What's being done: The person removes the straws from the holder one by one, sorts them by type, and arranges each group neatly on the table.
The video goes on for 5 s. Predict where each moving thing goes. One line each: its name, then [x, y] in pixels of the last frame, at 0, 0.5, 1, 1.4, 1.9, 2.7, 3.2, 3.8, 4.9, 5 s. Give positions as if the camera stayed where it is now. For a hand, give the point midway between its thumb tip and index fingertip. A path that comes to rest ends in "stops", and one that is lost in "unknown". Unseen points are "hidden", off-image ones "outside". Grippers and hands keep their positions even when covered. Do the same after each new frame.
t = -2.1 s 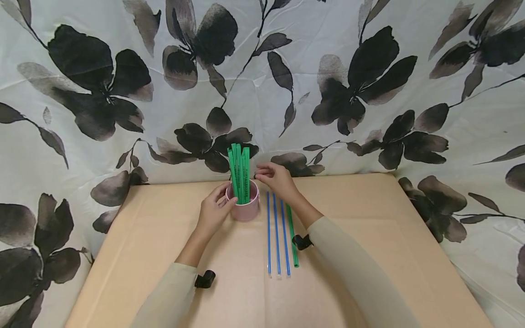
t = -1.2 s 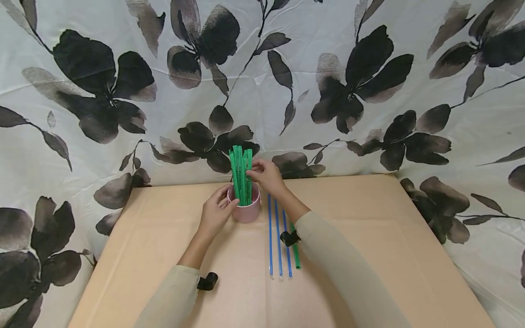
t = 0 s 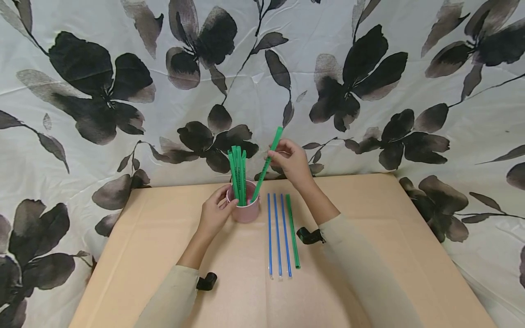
green straw: [267, 165] [286, 152] [301, 166] [305, 183] [304, 205] [308, 219] [310, 216] [307, 223] [309, 246] [309, 246]
right hand: [268, 149] [287, 137] [298, 151] [300, 166] [298, 186] [301, 203] [298, 203] [298, 207] [293, 202] [288, 198]

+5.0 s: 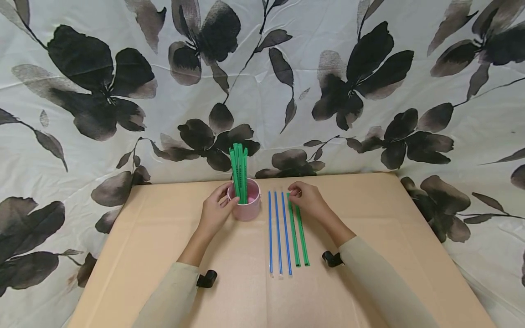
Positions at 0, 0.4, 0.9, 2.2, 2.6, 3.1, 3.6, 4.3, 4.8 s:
green straw: [245, 176] [245, 176] [245, 176] [254, 167] [263, 160] [277, 157] [297, 173] [306, 217] [302, 237]
right hand: [287, 194] [268, 181] [247, 168] [251, 155] [261, 144] [278, 141] [298, 156] [309, 196] [305, 212]

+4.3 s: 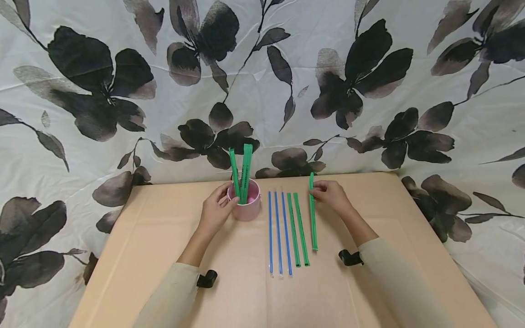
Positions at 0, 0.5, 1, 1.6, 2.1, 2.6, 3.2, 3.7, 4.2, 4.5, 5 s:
green straw: [313, 212] [311, 231] [306, 240] [306, 240] [304, 240] [318, 234] stops
green straw: [248, 174] [248, 174] [248, 174] [248, 174] [248, 174] [248, 174] [248, 174] [248, 174] [249, 174] [252, 172] [259, 165]
right hand: [310, 189] [307, 205] [306, 216] [306, 214] [306, 214] [302, 204] [271, 180] [250, 161] [247, 162] [249, 160] [259, 148]

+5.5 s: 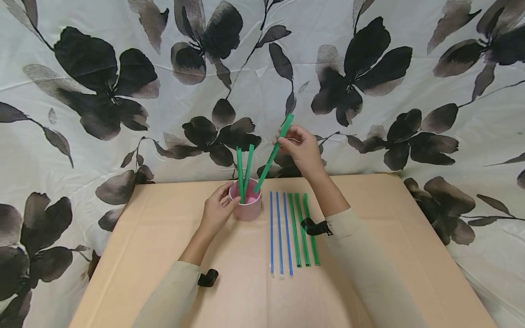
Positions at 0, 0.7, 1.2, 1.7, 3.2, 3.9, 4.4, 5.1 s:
green straw: [274, 153] [307, 165] [322, 183] [323, 200] [330, 227] [330, 224] [341, 236] [341, 236]
right hand: [278, 134] [310, 148] [319, 161] [318, 179] [316, 204] [316, 201] [296, 186] [259, 167]

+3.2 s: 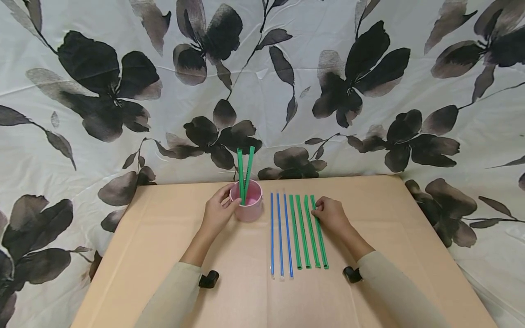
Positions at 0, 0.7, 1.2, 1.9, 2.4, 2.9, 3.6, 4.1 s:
green straw: [249, 175] [249, 175] [249, 175] [249, 175] [249, 172] [250, 171] [259, 161] [283, 145]
right hand: [314, 210] [314, 207] [294, 190] [257, 168] [249, 162] [247, 162] [258, 147] [284, 130]

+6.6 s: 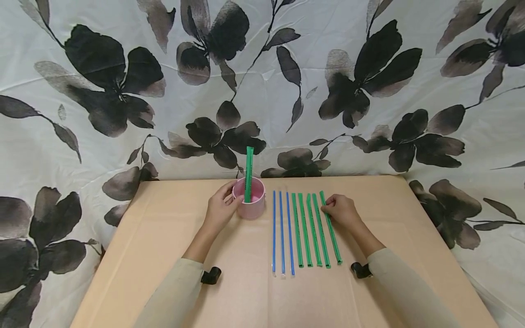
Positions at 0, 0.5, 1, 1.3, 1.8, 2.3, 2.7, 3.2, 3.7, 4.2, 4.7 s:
green straw: [331, 228] [330, 226] [329, 227] [329, 226] [322, 209] stops
green straw: [250, 175] [250, 175] [250, 175] [250, 175] [250, 175] [250, 175] [250, 175] [251, 178] [256, 178] [262, 169] [272, 161]
right hand: [324, 208] [323, 206] [323, 207] [323, 206] [304, 189] [269, 177] [249, 169] [248, 169] [253, 166] [262, 154] [276, 144]

